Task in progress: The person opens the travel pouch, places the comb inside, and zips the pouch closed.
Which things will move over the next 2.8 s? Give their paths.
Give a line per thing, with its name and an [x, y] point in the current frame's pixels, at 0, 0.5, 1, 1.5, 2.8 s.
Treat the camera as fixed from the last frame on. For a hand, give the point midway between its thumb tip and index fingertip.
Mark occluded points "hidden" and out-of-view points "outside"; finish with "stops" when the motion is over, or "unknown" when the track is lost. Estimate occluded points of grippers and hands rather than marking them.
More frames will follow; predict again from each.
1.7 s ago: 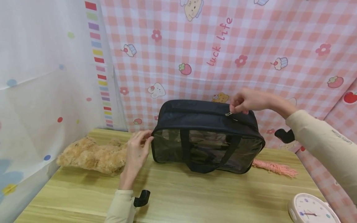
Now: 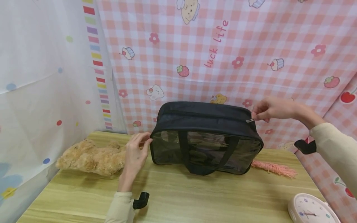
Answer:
right hand: [248, 118] [256, 123] [257, 127] [256, 133] [256, 141]

